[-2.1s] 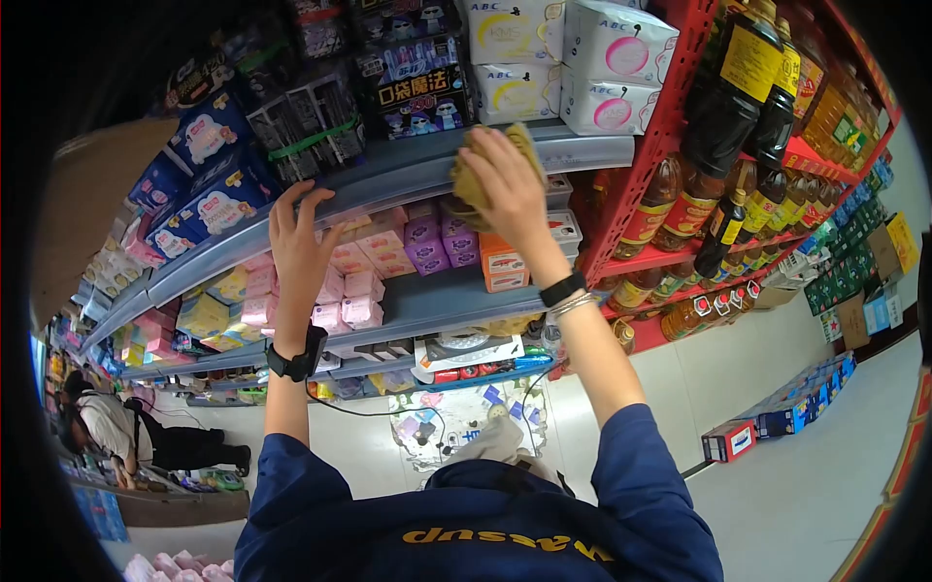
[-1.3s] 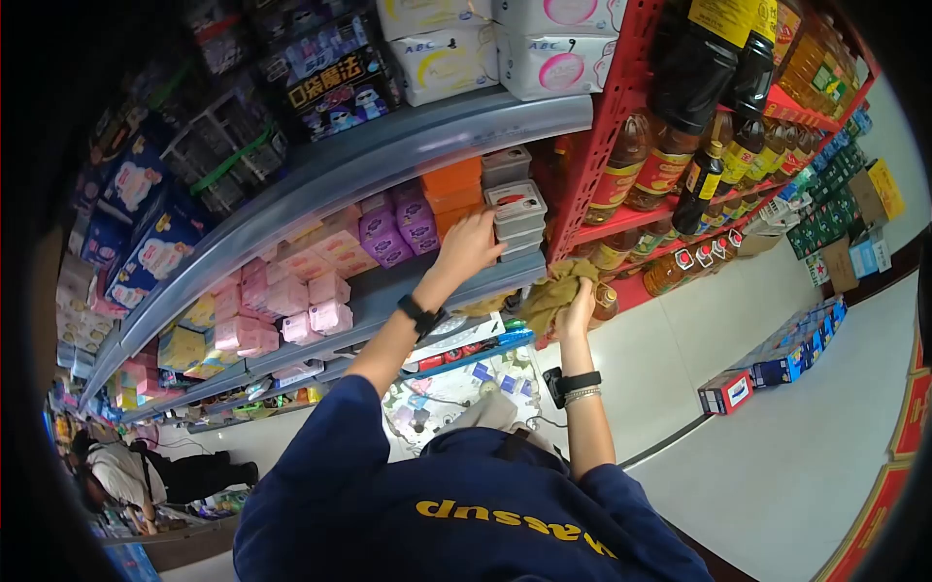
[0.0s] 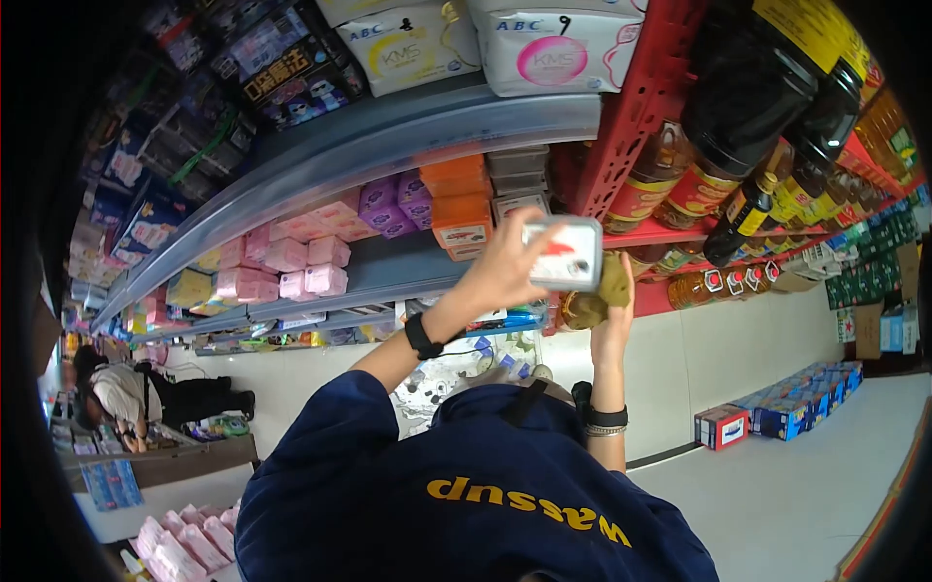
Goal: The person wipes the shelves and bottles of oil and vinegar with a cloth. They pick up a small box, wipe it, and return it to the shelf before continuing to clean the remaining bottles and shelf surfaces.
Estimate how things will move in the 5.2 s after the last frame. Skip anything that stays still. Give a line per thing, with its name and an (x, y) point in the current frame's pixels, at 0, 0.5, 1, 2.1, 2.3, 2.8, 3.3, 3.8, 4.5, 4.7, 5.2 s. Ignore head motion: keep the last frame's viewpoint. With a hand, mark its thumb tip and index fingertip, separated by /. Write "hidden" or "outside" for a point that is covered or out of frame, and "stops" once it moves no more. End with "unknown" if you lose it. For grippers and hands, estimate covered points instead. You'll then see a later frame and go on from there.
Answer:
olive-green cloth: (603, 291) (604, 341) (611, 336) (611, 297) (622, 301) (602, 297) (605, 330) (594, 336) (583, 321) (578, 314) (604, 299)
small grey plastic box with white and red label: (562, 253) (588, 312) (589, 321) (588, 326) (582, 317) (583, 331) (586, 323) (580, 323) (551, 310) (548, 304) (543, 243)
left hand: (544, 284)/(563, 224) (574, 350)/(544, 258) (563, 325)/(550, 279) (571, 332)/(558, 290) (555, 318)/(542, 283) (574, 331)/(570, 292) (568, 323)/(559, 287) (562, 325)/(552, 285) (540, 314)/(533, 279) (527, 294)/(522, 269) (508, 223)/(519, 230)
right hand: (614, 291)/(623, 257) (614, 333)/(613, 294) (603, 330)/(599, 310) (618, 279)/(616, 254) (644, 285)/(620, 258) (606, 279)/(599, 272) (576, 341)/(598, 307) (588, 334)/(594, 309) (547, 350)/(548, 315) (554, 362)/(547, 329) (602, 279)/(608, 257)

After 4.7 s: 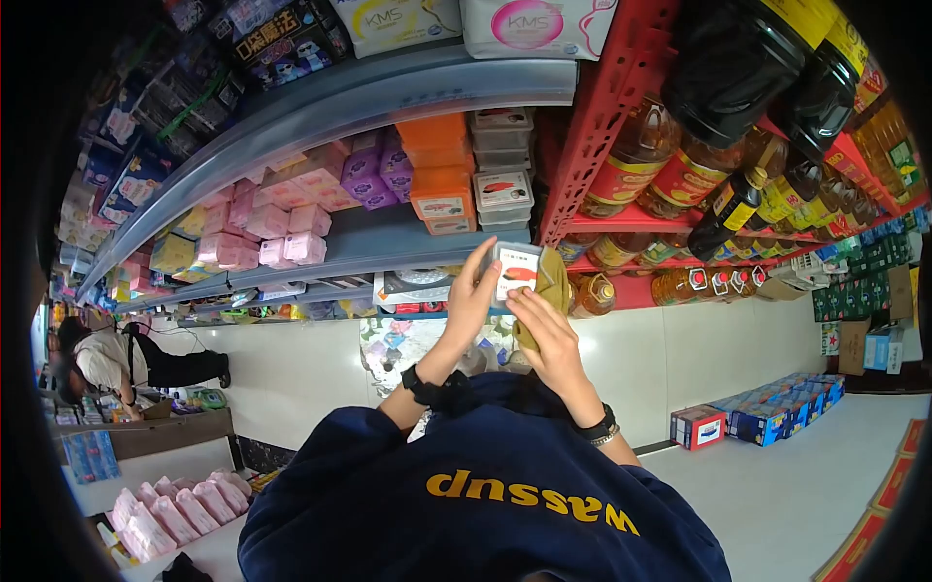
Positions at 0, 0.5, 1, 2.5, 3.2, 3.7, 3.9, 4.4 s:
olive-green cloth: (549, 288) (580, 279) (532, 232) (746, 261) (866, 165) (833, 149) (851, 162) (868, 177)
small grey plastic box with white and red label: (515, 272) (518, 215) (513, 190) (535, 185) stops
left hand: (499, 266)/(495, 240) (485, 194)/(497, 204) (480, 184)/(500, 186) (713, 284)/(717, 263) (692, 264)/(696, 249) (813, 206)/(825, 182) (828, 191)/(840, 169) (866, 177)/(870, 159)
right hand: (522, 337)/(515, 301) (579, 258)/(586, 237) (531, 223)/(548, 194) (758, 269)/(768, 249) (868, 168)/(867, 166) (822, 154)/(833, 145) (843, 163)/(853, 158) (866, 185)/(869, 173)

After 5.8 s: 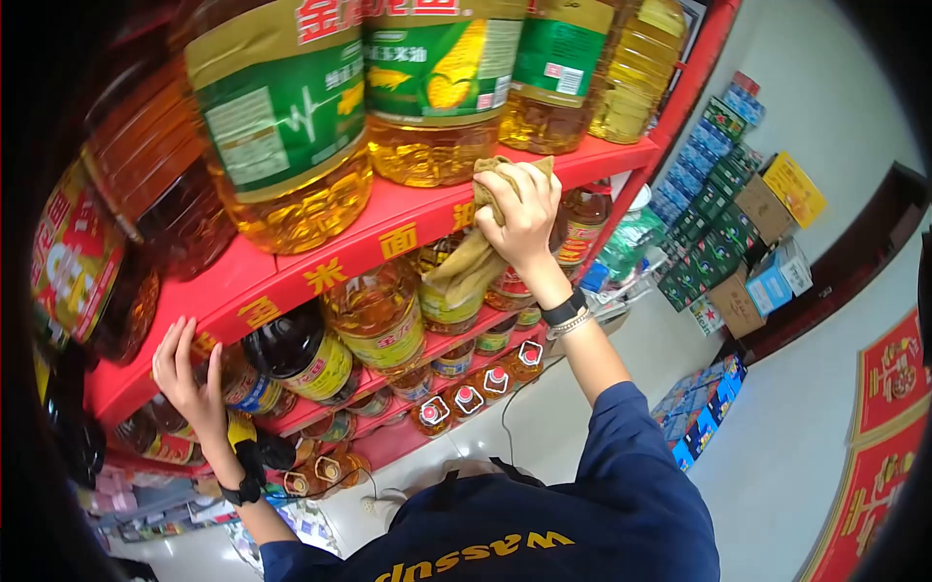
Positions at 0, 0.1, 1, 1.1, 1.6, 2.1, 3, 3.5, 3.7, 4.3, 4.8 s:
olive-green cloth: (488, 218) (507, 227) (649, 147) (641, 156) (404, 285) (403, 362) (162, 471) (225, 523) (194, 512) hidden (103, 512)
left hand: (210, 347)/(187, 321) (209, 348)/(188, 321) (211, 345)/(189, 320) (214, 344)/(190, 319) (215, 345)/(193, 323) (228, 419)/(211, 400) (196, 517)/(182, 496) (157, 505)/(152, 500) unknown
right hand: (485, 201)/(485, 178) (530, 178)/(532, 159) (643, 157)/(650, 143) (628, 168)/(640, 152) (402, 295)/(404, 267) (408, 375)/(389, 369) (162, 472)/(159, 454) (220, 509)/(214, 500) (190, 495)/(184, 486) unknown

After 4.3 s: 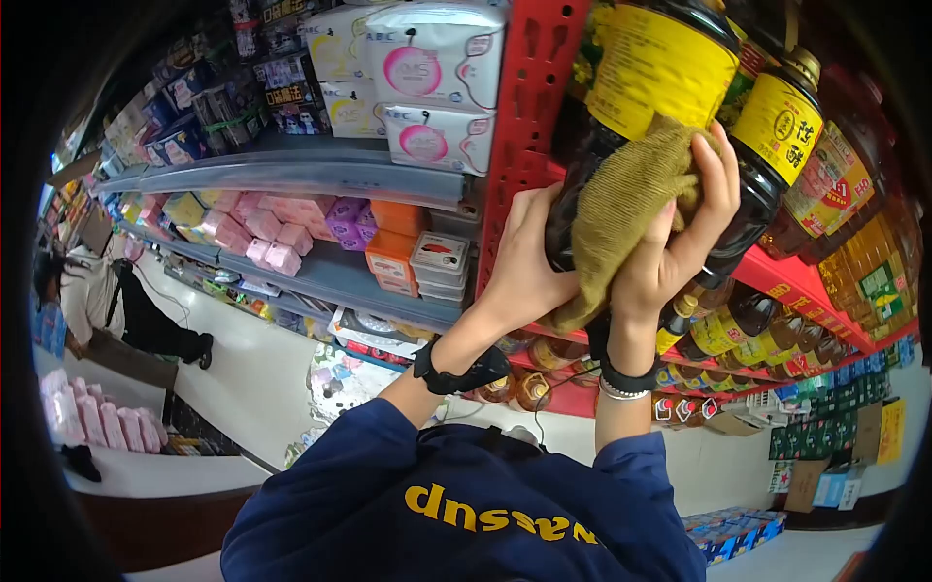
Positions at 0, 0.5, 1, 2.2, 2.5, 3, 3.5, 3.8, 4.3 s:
olive-green cloth: (626, 211) (574, 309) (521, 324) (431, 384) (435, 402) (425, 417) (431, 415) (454, 433) (457, 409)
dark vinegar bottle with yellow label: (638, 119) (649, 130) (650, 132) (674, 176) stops
left hand: (593, 271)/(562, 184) (568, 276)/(545, 176) (545, 257)/(516, 167) (405, 373)/(421, 361) (410, 397)/(416, 391) (415, 396)/(424, 390) (418, 401)/(419, 384) (431, 427)/(441, 412) (443, 390)/(455, 394)
right hand: (667, 203)/(717, 155) (594, 258)/(647, 230) (549, 277)/(596, 257) (458, 365)/(441, 356) (459, 389)/(445, 383) (454, 425)/(472, 423) (453, 428)/(447, 430) (464, 425)/(463, 411) (466, 413)/(486, 396)

